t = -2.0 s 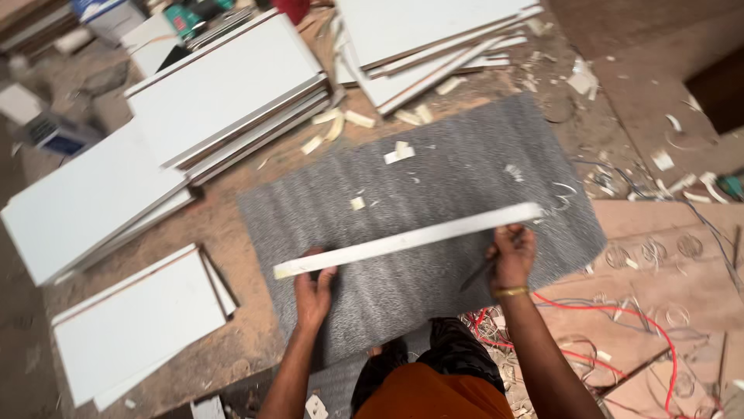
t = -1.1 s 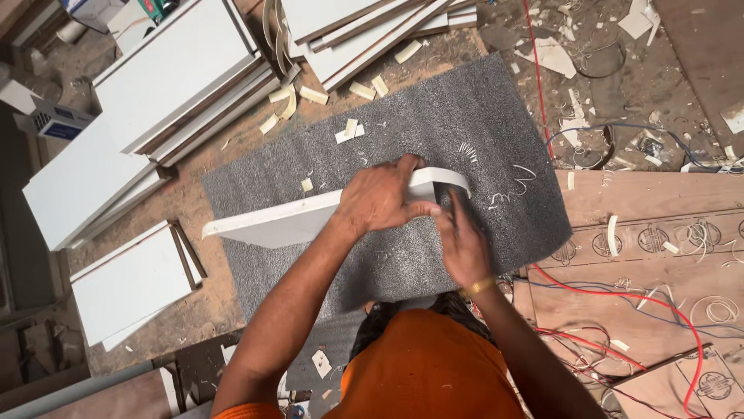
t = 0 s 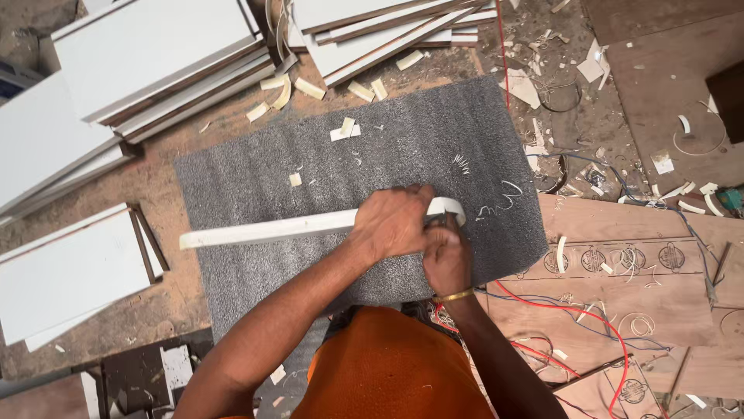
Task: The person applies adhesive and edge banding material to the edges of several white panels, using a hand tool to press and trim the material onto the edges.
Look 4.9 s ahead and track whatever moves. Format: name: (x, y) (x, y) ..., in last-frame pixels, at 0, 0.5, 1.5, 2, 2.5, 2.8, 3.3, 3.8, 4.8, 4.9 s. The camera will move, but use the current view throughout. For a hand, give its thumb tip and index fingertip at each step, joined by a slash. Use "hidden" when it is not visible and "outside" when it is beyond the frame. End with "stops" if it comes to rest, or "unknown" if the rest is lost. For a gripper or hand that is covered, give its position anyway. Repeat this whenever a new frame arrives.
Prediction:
white laminated panel: (316, 225) (313, 223) (326, 221) (347, 212) (339, 220) (333, 226) (333, 222) (331, 217) (299, 244) (314, 243)
slotted metal trimming blade: (445, 223) (447, 226) (431, 209) (430, 201) (427, 204) (420, 207) (442, 229) (458, 224) (489, 281) (474, 271)
left hand: (458, 245)/(420, 208) (468, 246)/(424, 210) (451, 230)/(407, 193) (458, 214)/(410, 186) (450, 208)/(411, 199) (445, 207)/(415, 203) (385, 188)/(386, 183) (419, 269)/(401, 266) (302, 248)/(301, 226) (310, 251)/(314, 229)
right hand: (437, 232)/(431, 230) (440, 235)/(431, 226) (429, 226)/(434, 189) (430, 220)/(435, 185) (426, 231)/(430, 194) (418, 228)/(422, 204) (425, 216)/(433, 194) (438, 210)/(448, 195) (480, 276)/(482, 265) (463, 278)/(462, 254)

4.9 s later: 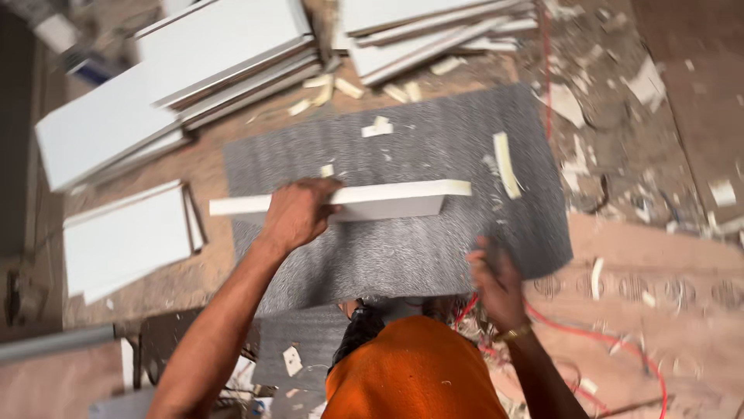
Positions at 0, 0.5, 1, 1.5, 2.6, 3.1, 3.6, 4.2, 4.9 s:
white laminated panel: (343, 203) (345, 207) (346, 205) (340, 211) (334, 197) (366, 176) (407, 174) (399, 215) (501, 208)
slotted metal trimming blade: (491, 262) (450, 219) (452, 221) (460, 229) (455, 201) (514, 177) (562, 237) (475, 323) (459, 331)
left hand: (338, 209)/(344, 190) (450, 226)/(426, 196) (464, 219)/(432, 202) (465, 228)/(441, 200) (458, 204)/(435, 199) (423, 195)/(424, 171) (429, 171)/(445, 156) (418, 219)/(452, 191) (476, 218)/(499, 187)
right hand: (478, 267)/(481, 244) (442, 228)/(449, 203) (440, 224)/(440, 227) (448, 237)/(439, 232) (441, 216)/(446, 224) (493, 174)/(496, 165) (562, 206)/(572, 212) (474, 295)/(483, 290) (498, 329)/(484, 311)

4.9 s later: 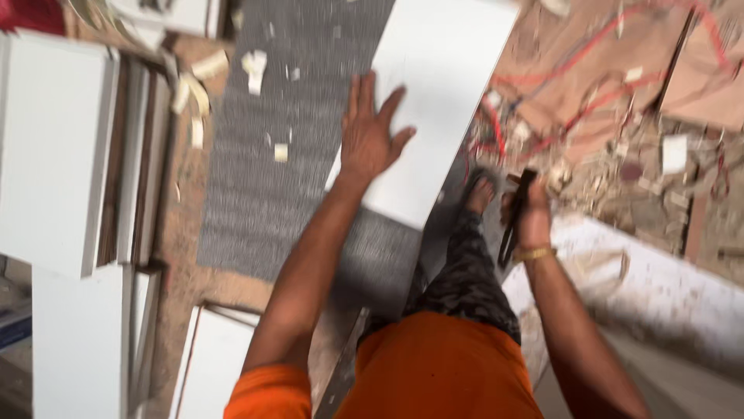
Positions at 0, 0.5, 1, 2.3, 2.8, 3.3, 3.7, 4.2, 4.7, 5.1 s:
white laminated panel: (421, 99) (414, 127) (407, 136) hidden hidden (402, 100) (405, 97) (403, 99) (419, 103) (402, 141)
slotted metal trimming blade: (516, 215) (395, 262) (393, 250) (422, 219) (428, 221) (423, 197) (481, 97) (497, 65) (538, 227) (493, 85)
right hand: (537, 176)/(510, 179) (410, 240)/(407, 239) (410, 230)/(407, 231) (441, 204)/(456, 206) (449, 210)/(454, 209) (451, 178)/(469, 173) (511, 62)/(520, 64) (533, 37)/(541, 42) (555, 194)/(552, 198) (504, 103)/(485, 81)

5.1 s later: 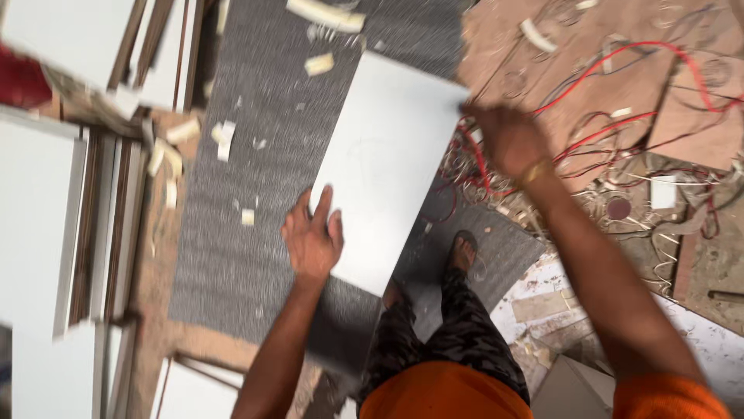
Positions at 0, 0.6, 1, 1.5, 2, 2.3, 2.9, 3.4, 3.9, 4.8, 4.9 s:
white laminated panel: (384, 172) (370, 159) (380, 153) (382, 161) (372, 136) (376, 137) (378, 152) (376, 151) (372, 133) (290, 175) (337, 234)
slotted metal trimming blade: (474, 114) (365, 327) (391, 253) (502, 72) (353, 357) (382, 241) (413, 170) (492, 30) (355, 332) (475, 172) (459, 165)
left hand: (336, 212)/(326, 189) (333, 188)/(321, 163) (334, 195)/(321, 172) (333, 199)/(324, 181) (327, 169)/(315, 148) (329, 180)/(319, 158) (331, 183)/(322, 164) (327, 184)/(320, 165) (327, 176)/(317, 157) (252, 154)/(299, 124) (211, 195)/(306, 186)
right hand: (487, 133)/(467, 111) (372, 346)/(351, 332) (400, 263)/(399, 244) (500, 76)/(495, 60) (369, 357)/(351, 341) (390, 256)/(382, 236) (426, 185)/(402, 171) (492, 48)/(494, 36) (367, 346)/(344, 347) (429, 186)/(475, 128) (442, 180)/(459, 137)

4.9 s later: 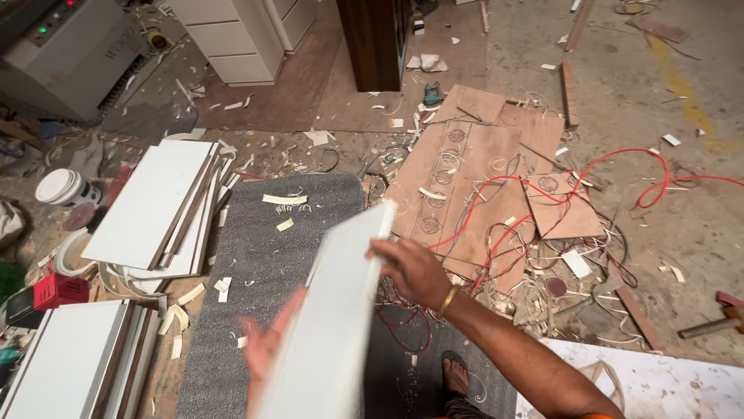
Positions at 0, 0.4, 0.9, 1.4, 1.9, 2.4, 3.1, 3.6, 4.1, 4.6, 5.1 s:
white laminated panel: (325, 320) (354, 338) (340, 301) (340, 323) (340, 318) (341, 319) (339, 316) (335, 304) (332, 294) (323, 288) (322, 303)
slotted metal trimming blade: (386, 253) (401, 303) (426, 353) outside outside (405, 416) (378, 397) (388, 372) (374, 362) (367, 242) (430, 291)
left hand: (241, 316)/(301, 294) (329, 330)/(304, 321) (339, 318)/(311, 301) (335, 313)/(307, 299) (337, 312)/(309, 296) (332, 301)/(307, 291) (333, 295)/(308, 284) unknown
right hand: (383, 267)/(377, 235) (397, 308)/(389, 286) (419, 335)/(425, 324) outside/(371, 414) (362, 403)/(364, 403) (408, 390)/(418, 380) (388, 380)/(400, 373) (393, 347)/(400, 342) (383, 341)/(396, 335) (363, 219)/(375, 219) (425, 281)/(428, 274)

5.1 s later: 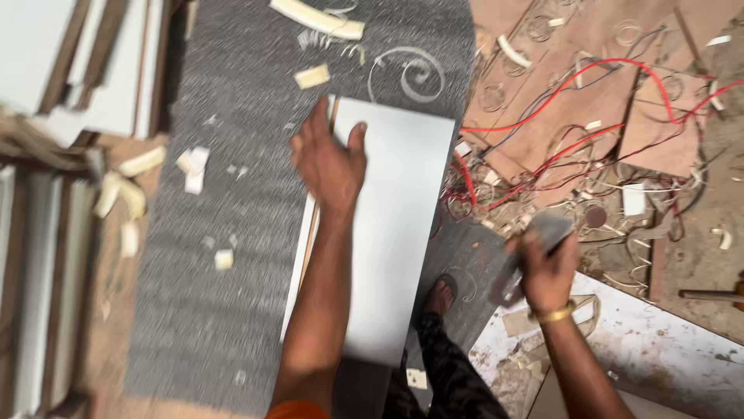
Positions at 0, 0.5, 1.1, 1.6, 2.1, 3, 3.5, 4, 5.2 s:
white laminated panel: (366, 230) (384, 202) (382, 211) (377, 199) (388, 200) (388, 191) (391, 208) (380, 262) (304, 229)
slotted metal trimming blade: (531, 256) (413, 238) (444, 133) (416, 315) (442, 129) (435, 264) (416, 356) hidden (415, 245)
left hand: (364, 126)/(323, 96) (341, 223)/(325, 198) (341, 227)/(327, 201) (339, 214)/(322, 190) (347, 218)/(334, 195) (342, 211)/(329, 187) (347, 215)/(335, 192) (344, 280)/(327, 259) (225, 268)/(238, 258)
right hand: (529, 238)/(538, 231) (432, 259)/(415, 247) (447, 143)/(451, 129) (422, 337)/(410, 317) (456, 151)/(438, 130) (438, 279)/(423, 261) (420, 377)/(397, 353) outside (385, 249)/(379, 231)

